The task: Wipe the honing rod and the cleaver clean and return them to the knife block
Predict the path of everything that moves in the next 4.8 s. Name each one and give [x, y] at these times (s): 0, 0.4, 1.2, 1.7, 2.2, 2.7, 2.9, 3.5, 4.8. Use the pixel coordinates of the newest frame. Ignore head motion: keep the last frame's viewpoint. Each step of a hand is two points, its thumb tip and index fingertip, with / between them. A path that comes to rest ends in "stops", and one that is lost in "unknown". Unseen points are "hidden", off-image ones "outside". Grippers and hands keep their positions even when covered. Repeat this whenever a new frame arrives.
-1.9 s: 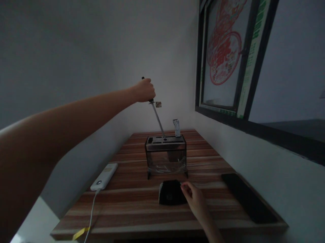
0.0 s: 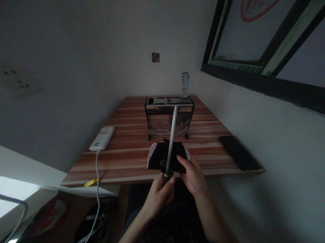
steel honing rod with black handle: [170, 152] [165, 152] [172, 153] [174, 152] [181, 156] [181, 170] [180, 175] [181, 174] [178, 152]
black and white cloth: [167, 156] [165, 156] [166, 159] [167, 160] [174, 158] [193, 147] [202, 145] [199, 144] [171, 156]
left hand: [175, 177]/[171, 183] [171, 174]/[167, 183] [175, 180]/[168, 192] [175, 180]/[169, 187] [180, 183]/[178, 184] [170, 195]/[167, 195] [168, 200]/[166, 200] [174, 197]/[170, 200] [176, 178]/[174, 175]
right hand: [176, 155]/[175, 152] [189, 148]/[170, 153] [164, 170]/[166, 154] [163, 168]/[163, 165] [172, 161]/[169, 159] [192, 150]/[190, 148] [204, 147]/[201, 141] [203, 145]/[197, 137] [168, 161]/[163, 162]

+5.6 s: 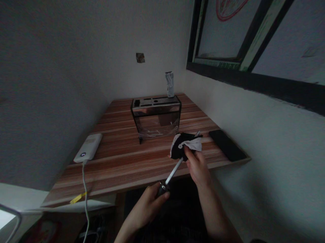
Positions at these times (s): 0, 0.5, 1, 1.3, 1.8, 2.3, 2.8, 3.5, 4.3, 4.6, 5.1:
steel honing rod with black handle: [177, 167] [176, 176] [174, 169] [171, 152] [171, 149] [172, 151] [176, 157] [171, 171] [169, 159] [168, 148] [169, 151]
black and white cloth: [185, 144] [198, 141] [179, 148] [165, 156] [162, 157] [165, 157] [173, 151] [187, 140] [168, 151] [159, 156] [161, 158]
left hand: [169, 192]/[169, 192] [166, 202]/[166, 202] [171, 194]/[168, 196] [168, 181]/[166, 185] [170, 178]/[166, 181] [170, 177]/[168, 178] [169, 183]/[167, 185] [162, 196]/[161, 189] [168, 184]/[167, 186] [167, 175]/[167, 172] [168, 177]/[169, 176]
right hand: [184, 147]/[181, 144] [200, 140]/[199, 134] [180, 150]/[177, 145] [162, 159]/[160, 158] [158, 166]/[155, 166] [161, 163]/[157, 164] [171, 155]/[167, 155] [187, 141]/[184, 138] [166, 154]/[162, 151] [155, 165]/[152, 166] [157, 165]/[154, 165]

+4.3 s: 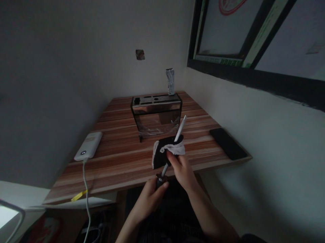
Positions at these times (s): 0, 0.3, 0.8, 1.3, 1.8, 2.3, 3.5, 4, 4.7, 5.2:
steel honing rod with black handle: [170, 157] [168, 147] [169, 149] [172, 156] [176, 170] [178, 171] hidden [176, 154] [179, 164] [175, 145]
black and white cloth: [168, 150] [160, 155] [161, 156] [169, 152] [189, 140] [195, 137] [168, 153] [174, 149] [197, 129] [175, 136]
left hand: [168, 182]/[167, 184] [167, 174]/[167, 170] [169, 175]/[169, 175] [169, 181]/[168, 183] [167, 194]/[166, 189] [170, 196]/[169, 194] unknown
right hand: [166, 152]/[162, 149] [155, 163]/[152, 164] [157, 164]/[154, 163] [166, 156]/[162, 158] [189, 142]/[184, 140] [197, 139]/[192, 133] [163, 163]/[161, 162] [171, 154]/[167, 154] [198, 130]/[196, 127] [175, 138]/[173, 139]

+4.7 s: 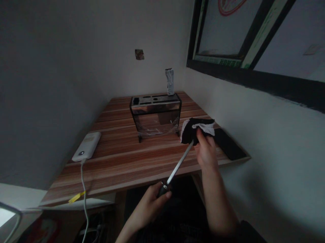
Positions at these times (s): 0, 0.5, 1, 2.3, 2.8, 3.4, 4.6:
steel honing rod with black handle: [179, 165] [174, 145] [174, 140] [179, 141] [172, 139] [174, 141] [181, 145]
black and white cloth: [196, 130] [174, 136] [167, 145] [192, 112] [167, 140] [167, 147] [194, 119]
left hand: [170, 192]/[169, 192] [171, 170]/[169, 173] [172, 163]/[168, 167] [173, 166]/[171, 168] [169, 162]/[167, 167] [171, 164]/[167, 171] [174, 166]/[171, 168]
right hand: [197, 130]/[196, 127] [174, 138]/[172, 139] [162, 152]/[160, 153] [192, 112]/[187, 112] [163, 144]/[162, 146] [162, 152]/[160, 153] [194, 119]/[191, 118]

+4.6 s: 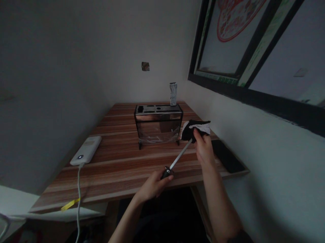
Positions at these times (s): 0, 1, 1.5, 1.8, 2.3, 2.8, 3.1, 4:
steel honing rod with black handle: [181, 154] [174, 150] [176, 151] [178, 154] [181, 156] [174, 152] [172, 149] [179, 152]
black and white cloth: [194, 130] [167, 155] [172, 150] [183, 139] [198, 127] [178, 139] [166, 153] [173, 156]
right hand: [194, 129]/[191, 128] [162, 161]/[160, 159] [170, 153]/[167, 153] [181, 141]/[178, 140] [199, 127]/[196, 123] [176, 140]/[174, 143] [163, 157]/[161, 157] [170, 159]/[167, 160]

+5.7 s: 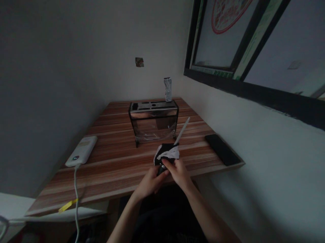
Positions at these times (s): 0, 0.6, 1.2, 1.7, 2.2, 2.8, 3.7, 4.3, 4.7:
steel honing rod with black handle: [173, 148] [174, 149] [179, 153] [182, 153] [185, 155] [163, 148] [149, 148] [160, 149] [172, 154]
black and white cloth: [167, 153] [172, 146] [194, 128] [202, 126] [213, 123] [171, 154] [156, 159] stops
left hand: [170, 171]/[165, 176] [170, 170]/[167, 173] [171, 173]/[169, 177] [171, 175]/[168, 178] [172, 177]/[169, 180] [162, 170]/[162, 172] [149, 173]/[152, 181] [163, 178]/[166, 170] [171, 180]/[174, 174]
right hand: [161, 159]/[159, 159] [170, 149]/[167, 149] [194, 130]/[191, 129] [202, 126]/[200, 125] [215, 122]/[211, 123] [169, 160]/[168, 153] [173, 165]/[169, 163] [160, 194]/[155, 175] [164, 188]/[160, 174]

